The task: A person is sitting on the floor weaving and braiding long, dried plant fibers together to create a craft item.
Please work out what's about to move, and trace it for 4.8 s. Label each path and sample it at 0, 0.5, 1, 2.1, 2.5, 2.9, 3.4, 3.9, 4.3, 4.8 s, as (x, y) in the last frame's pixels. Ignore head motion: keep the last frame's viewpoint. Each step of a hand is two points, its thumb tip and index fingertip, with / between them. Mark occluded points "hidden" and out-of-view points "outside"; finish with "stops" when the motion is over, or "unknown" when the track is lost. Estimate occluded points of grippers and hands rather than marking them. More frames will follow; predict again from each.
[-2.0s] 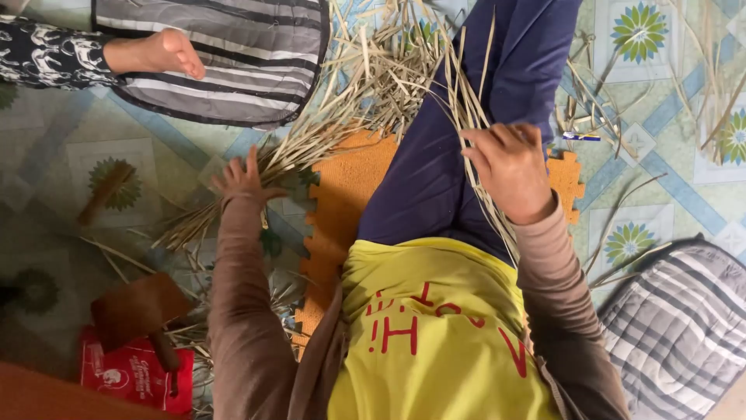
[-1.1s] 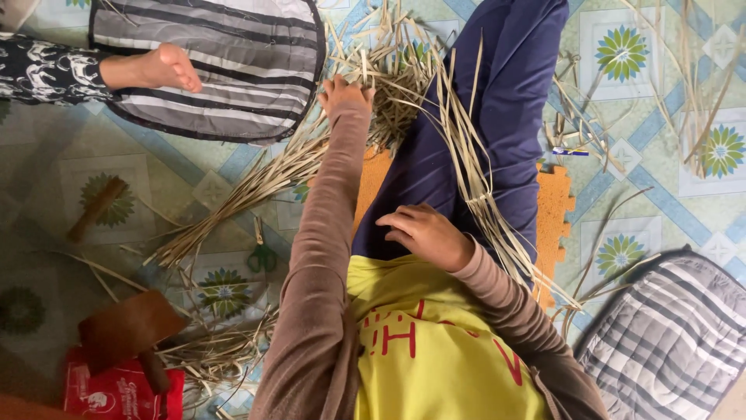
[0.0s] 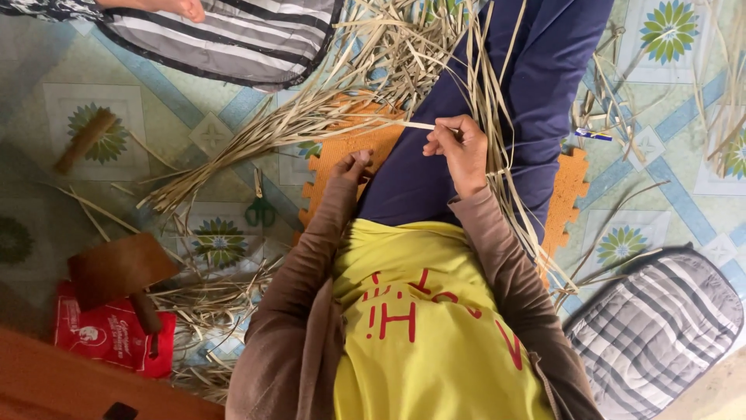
long flat dried leaf strip: (373, 121) (344, 125) (312, 118) (470, 140) (513, 196) (474, 180) (453, 166) (440, 169) (423, 196) (429, 178)
left hand: (370, 153)/(372, 153) (340, 124)/(352, 125) (318, 105)/(305, 107) (429, 130)/(423, 132) (520, 193)/(507, 195) (410, 153)/(403, 166) (334, 140)/(334, 135) (286, 142)/(286, 140) (516, 222)/(514, 229) (515, 222)/(512, 226)
right hand: (438, 128)/(436, 123) (440, 135)/(481, 96) (405, 182)/(397, 165) (622, 178)/(625, 187) (526, 196)/(525, 196) (580, 207)/(580, 212) (608, 206)/(599, 209) (611, 204)/(611, 211) (536, 224)/(525, 218) (526, 230)/(524, 226)

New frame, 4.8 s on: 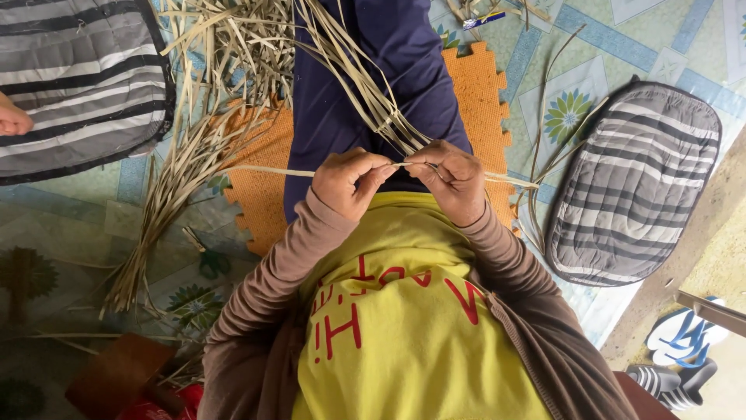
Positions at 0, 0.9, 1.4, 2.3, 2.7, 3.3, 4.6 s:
long flat dried leaf strip: (286, 171) (326, 162) (328, 147) (326, 143) (301, 143) (299, 144) (278, 154)
left hand: (391, 166)/(394, 169) (404, 203)/(402, 201) (409, 207)/(404, 206) (411, 211)/(407, 207) (377, 173)/(375, 177) (376, 177)/(369, 177) (339, 230)/(337, 223)
right hand: (414, 162)/(409, 160) (413, 214)/(411, 212) (416, 218)/(416, 215) (416, 220)/(414, 216) (415, 191)/(408, 192) (372, 195)/(376, 197) (486, 122)/(474, 126)

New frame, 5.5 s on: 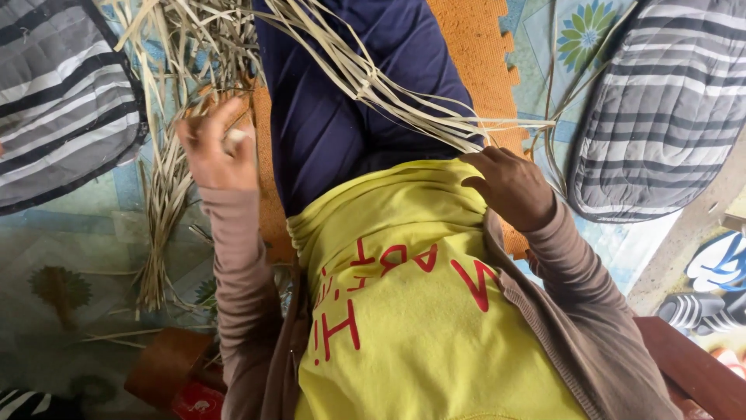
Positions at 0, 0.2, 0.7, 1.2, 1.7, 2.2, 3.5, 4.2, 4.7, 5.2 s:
long flat dried leaf strip: (239, 123) (261, 137) (264, 136) (259, 128) (268, 119) (257, 115) (254, 101) (250, 114) (254, 109) (261, 142)
left hand: (235, 123)/(236, 105) (332, 192)/(328, 177) (317, 208)/(317, 204) (336, 167)/(327, 166) (355, 125)/(348, 116) (334, 103)/(325, 110) (369, 127)/(357, 101) (364, 102)/(344, 102) (350, 99)/(348, 102) (363, 142)/(365, 143)
right hand: (463, 185)/(461, 157) (443, 173)/(447, 157) (408, 182)/(414, 174) (455, 166)/(461, 158) (439, 144)/(448, 128) (397, 149)/(401, 140) (516, 26)/(521, 52) (357, 159)/(348, 159) (361, 109)/(362, 102) (373, 153)/(373, 152)

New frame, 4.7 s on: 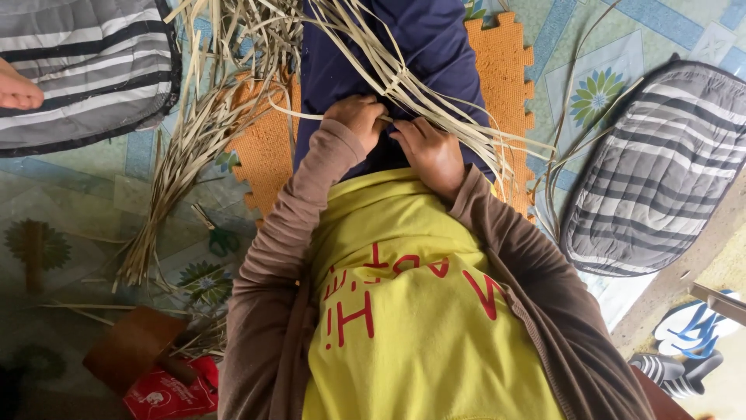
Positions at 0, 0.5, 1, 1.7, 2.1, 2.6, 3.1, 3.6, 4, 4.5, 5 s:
long flat dried leaf strip: (289, 112) (307, 141) (333, 137) (333, 130) (331, 128) (333, 122) (347, 129) (348, 130) (353, 127) (342, 126) (352, 121)
left hand: (380, 118)/(377, 121) (401, 157)/(402, 158) (420, 206)/(418, 202) (424, 217)/(419, 217) (425, 215)/(420, 214) (426, 205)/(416, 213) (429, 203)/(423, 214) (423, 215)/(418, 217) (421, 214)/(416, 214) (431, 205)/(421, 217) (418, 199)/(416, 200)
right hand: (396, 129)/(398, 122) (407, 168)/(407, 167) (431, 214)/(427, 215) (431, 220)/(426, 221) (433, 221)/(429, 223) (430, 217)/(428, 214) (438, 212)/(434, 216) (433, 221)/(432, 222) (434, 221)/(433, 221) (432, 220)/(428, 216) (430, 203)/(429, 205)

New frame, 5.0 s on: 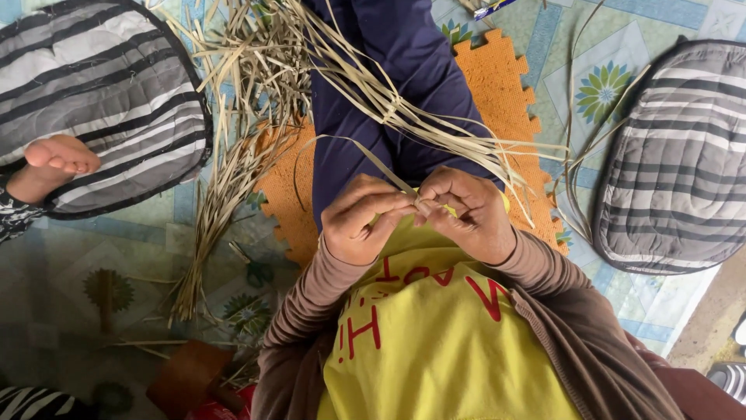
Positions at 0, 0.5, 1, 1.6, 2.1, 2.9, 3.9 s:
long flat dried leaf strip: (344, 139) (342, 135) (329, 144) (329, 146) (333, 147) (333, 144) (335, 131)
left hand: (412, 202)/(409, 202) (406, 199)/(407, 202) (400, 206)/(410, 206) (409, 220)/(411, 212) (407, 225)/(410, 228) (416, 226)/(413, 220) (417, 212)/(415, 203)
right hand: (425, 205)/(424, 206) (417, 211)/(418, 208) (418, 213)/(420, 202) (428, 221)/(420, 227) (428, 237)/(419, 236) (426, 232)/(424, 228) (430, 219)/(428, 220)

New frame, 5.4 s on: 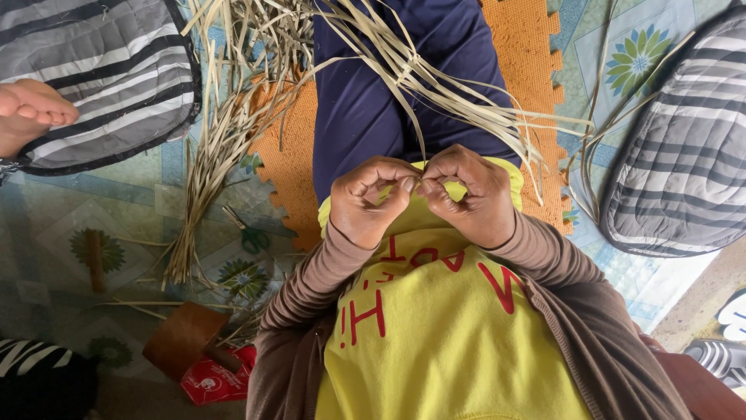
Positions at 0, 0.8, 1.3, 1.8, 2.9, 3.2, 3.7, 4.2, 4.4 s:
long flat dried leaf strip: (367, 64) (356, 74) (372, 94) (420, 43) (284, 69) (276, 81) (287, 81) (296, 82) (302, 83)
thin dried leaf sliver: hidden hidden (350, 163) outside outside outside stops
left hand: (409, 183)/(413, 181) (416, 184)/(415, 177) (293, 184)/(296, 175) (37, 299)/outside (347, 163)/(345, 160) (345, 166)/(349, 167) (347, 163)/(350, 163) (357, 164)/(358, 165) (367, 162)/(364, 164)
right hand: (427, 177)/(429, 185) (431, 171)/(434, 175) (490, 94)/(492, 97) (440, 84)/(438, 74) (356, 161)/(345, 160) (359, 162)/(349, 161) (364, 159)/(351, 161) (370, 152)/(367, 164) (372, 154)/(374, 167)

